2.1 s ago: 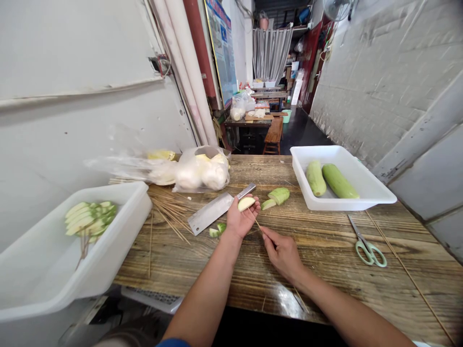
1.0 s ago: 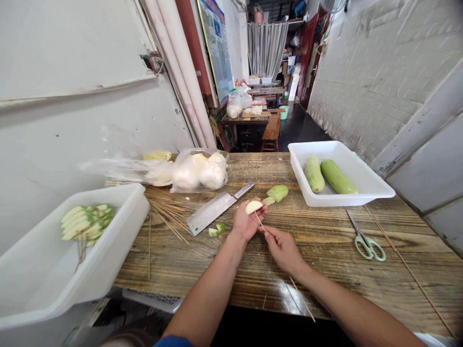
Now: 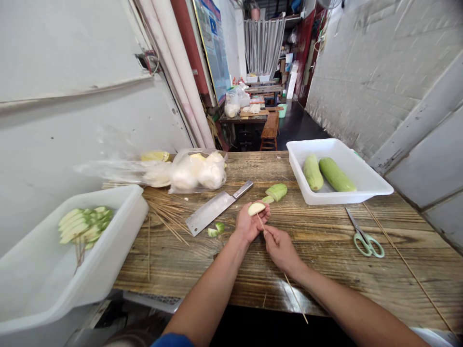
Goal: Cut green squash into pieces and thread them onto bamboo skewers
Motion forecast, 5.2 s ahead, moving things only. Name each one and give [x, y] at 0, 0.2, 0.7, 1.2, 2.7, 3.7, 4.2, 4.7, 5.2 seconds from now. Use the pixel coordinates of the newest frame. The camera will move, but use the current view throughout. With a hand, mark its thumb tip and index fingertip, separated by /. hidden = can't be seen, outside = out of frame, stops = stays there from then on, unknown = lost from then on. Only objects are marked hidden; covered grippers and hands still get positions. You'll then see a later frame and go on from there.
bamboo skewer: [281, 265] [280, 264] [278, 263] [278, 261] [279, 248] [280, 241] [281, 254] stops
half-moon squash slice: [256, 208] [256, 208] [256, 209] [257, 209] [267, 212] [263, 215] [260, 222] stops
half-moon squash slice: [267, 200] [267, 200] [267, 200] [267, 200] [267, 200] [239, 196] [243, 200] stops
left hand: [254, 203]/[261, 202] [254, 203]/[261, 202] [254, 204]/[261, 203] [254, 204]/[261, 204] [258, 203]/[271, 206] [239, 194]/[242, 188] [242, 192]/[248, 189] [234, 192]/[251, 192] [232, 193]/[251, 193]
right hand: [264, 231]/[253, 229] [264, 231]/[253, 229] [264, 230]/[252, 229] [263, 229]/[253, 229] [268, 218]/[263, 226] [267, 222]/[262, 230] [263, 228]/[260, 238] stops

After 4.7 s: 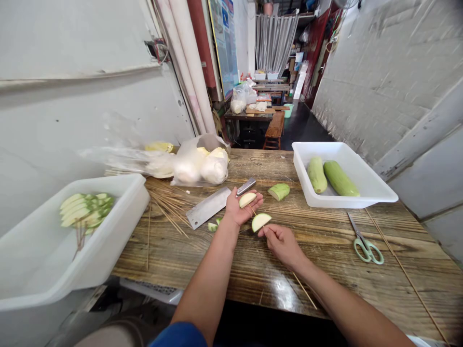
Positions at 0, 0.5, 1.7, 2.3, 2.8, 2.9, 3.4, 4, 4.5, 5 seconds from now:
bamboo skewer: [283, 256] [282, 256] [282, 257] [282, 258] [282, 257] [282, 257] [282, 254] [292, 234] [297, 230] [285, 233]
half-moon squash slice: [260, 221] [261, 221] [263, 221] [264, 220] [265, 220] [265, 220] [267, 218] [277, 210] [284, 209] [277, 202]
half-moon squash slice: [247, 200] [247, 200] [254, 203] [258, 205] [260, 206] [260, 207] [263, 208] [271, 198] [277, 201] [271, 191]
left hand: [237, 188]/[254, 189] [235, 189]/[254, 190] [245, 191]/[261, 197] [246, 194]/[264, 200] [249, 195]/[267, 201] [249, 195]/[267, 202] [250, 194]/[270, 201] [267, 197]/[271, 189] [267, 201]/[266, 194] [273, 196]/[280, 195]
right hand: [264, 229]/[259, 237] [264, 229]/[260, 237] [265, 229]/[261, 237] [266, 228]/[262, 237] [267, 228]/[263, 237] [267, 228]/[263, 237] [268, 225]/[264, 233] [284, 214]/[280, 223] [289, 217]/[283, 224] [276, 212]/[271, 218]

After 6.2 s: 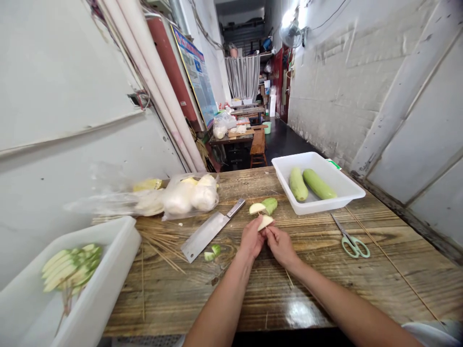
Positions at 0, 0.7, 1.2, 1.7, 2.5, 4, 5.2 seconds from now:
bamboo skewer: [276, 249] [274, 253] [293, 228] [290, 230] [269, 262] stops
half-moon squash slice: [265, 222] [259, 228] [288, 201] [282, 205] [254, 238] [256, 238] [258, 236]
half-moon squash slice: [257, 208] [255, 218] [287, 191] [279, 194] [248, 229] [251, 229] [253, 227]
half-moon squash slice: hidden hidden hidden hidden [233, 211] [240, 213] [247, 216]
left hand: [260, 213]/[266, 216] [250, 210]/[257, 211] [275, 215]/[263, 204] unknown
right hand: [267, 231]/[264, 239] [262, 234]/[260, 244] [290, 210]/[283, 215] [284, 213]/[277, 218] [259, 248]/[253, 255] [261, 247]/[257, 257] [262, 246]/[257, 255]

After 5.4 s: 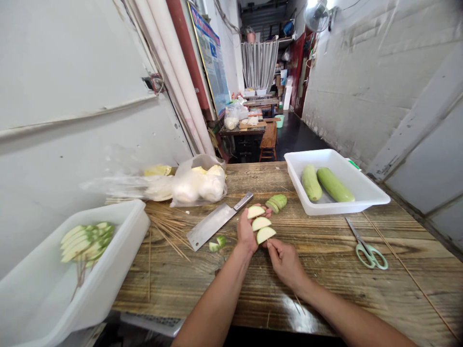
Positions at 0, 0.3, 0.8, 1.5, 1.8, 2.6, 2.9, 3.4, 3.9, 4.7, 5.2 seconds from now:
bamboo skewer: [279, 260] [278, 260] [277, 258] [277, 241] [274, 241] [279, 240] [277, 242] [275, 246] [275, 246] [277, 246] [304, 220]
half-moon squash slice: [265, 233] [266, 233] [266, 230] [265, 219] [261, 220] [271, 224] [268, 226] [265, 230] [265, 230] [266, 228] [302, 204]
half-moon squash slice: [260, 223] [261, 222] [261, 221] [261, 210] [257, 210] [261, 209] [259, 209] [257, 215] [258, 220] [261, 217] [301, 192]
half-moon squash slice: [255, 211] [256, 212] [256, 210] [255, 202] [252, 200] [256, 199] [255, 200] [247, 206] [249, 206] [254, 208] [299, 180]
left hand: [249, 208]/[259, 204] [250, 208]/[259, 204] [248, 206]/[260, 203] [257, 207]/[260, 204] [250, 203]/[261, 203] [270, 214]/[275, 213] [250, 203]/[262, 205] [253, 204]/[260, 205] [232, 199]/[251, 202] [234, 202]/[253, 200] [282, 213]/[274, 201]
right hand: [269, 244]/[263, 252] [269, 244]/[264, 252] [270, 240]/[263, 247] [270, 232]/[266, 234] [268, 233]/[262, 235] [271, 233]/[266, 238] [271, 234]/[265, 238] [269, 239]/[267, 250] [269, 239]/[266, 250] [272, 234]/[267, 242] [303, 213]/[293, 215]

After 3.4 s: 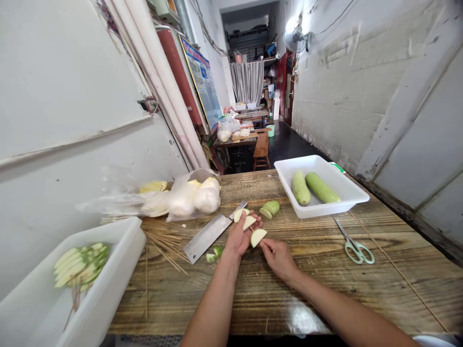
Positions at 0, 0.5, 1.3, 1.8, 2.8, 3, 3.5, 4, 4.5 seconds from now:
bamboo skewer: [269, 251] [269, 251] [270, 250] [293, 222] [265, 258] stops
half-moon squash slice: [258, 236] [258, 236] [259, 233] [290, 208] [255, 245] stops
half-moon squash slice: [250, 222] [252, 227] [253, 223] [287, 196] [248, 235] stops
half-moon squash slice: [240, 214] [242, 214] [247, 215] [285, 186] [241, 227] stops
half-moon squash slice: [265, 213] [265, 213] [265, 213] [267, 212] [229, 213] stops
left hand: [246, 211]/[252, 212] [226, 208]/[244, 210] [228, 211]/[246, 208] [274, 218]/[266, 208] [219, 209]/[232, 206] stops
right hand: [262, 244]/[261, 255] [262, 244]/[261, 255] [265, 239]/[261, 248] [290, 216]/[283, 219] [259, 253]/[256, 264] [259, 253]/[257, 264] [260, 253]/[257, 264] [260, 254]/[260, 267] [260, 254]/[260, 267]

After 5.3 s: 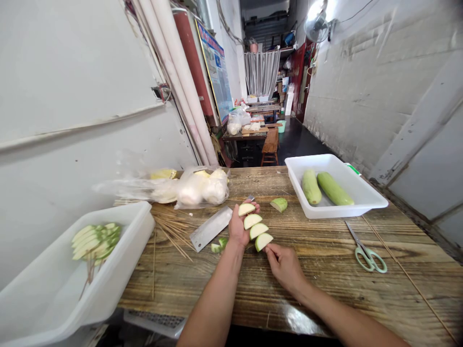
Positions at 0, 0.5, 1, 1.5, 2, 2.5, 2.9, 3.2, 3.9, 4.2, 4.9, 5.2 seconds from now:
bamboo skewer: [273, 255] [273, 255] [273, 254] [273, 253] [277, 243] [279, 243] [271, 240] [271, 239] [273, 240] [270, 242] stops
half-moon squash slice: [263, 241] [264, 240] [264, 240] [264, 238] [270, 229] [271, 229] [262, 222] [265, 222] [266, 225] [262, 229] stops
half-moon squash slice: [258, 229] [259, 230] [259, 229] [259, 228] [268, 218] [268, 218] [260, 211] [258, 213] [261, 213] [258, 216] [255, 223] [257, 222]
half-moon squash slice: [252, 221] [253, 220] [254, 220] [253, 219] [261, 209] [261, 210] [253, 204] [253, 205] [256, 204] [249, 209] stops
half-moon squash slice: [246, 209] [248, 210] [249, 211] [249, 210] [257, 200] [257, 201] [250, 196] [250, 198] [252, 197] [245, 201] [243, 204] [243, 205]
left hand: [240, 204]/[250, 201] [243, 205]/[252, 202] [245, 206]/[253, 203] [242, 204]/[252, 202] [266, 211]/[271, 211] [268, 213]/[271, 213] [256, 207]/[263, 208] [266, 214]/[269, 212] [255, 206]/[265, 209] [257, 209]/[261, 210] [249, 205]/[252, 205] [253, 207]/[256, 207]
right hand: [268, 249]/[266, 261] [269, 248]/[267, 261] [269, 248]/[267, 260] [268, 245]/[265, 255] [272, 236]/[268, 239] [272, 236]/[269, 241] [270, 239]/[263, 243] [271, 239]/[265, 245] [271, 238]/[265, 243] [269, 242]/[262, 247] [268, 244]/[263, 252] [269, 243]/[264, 251]

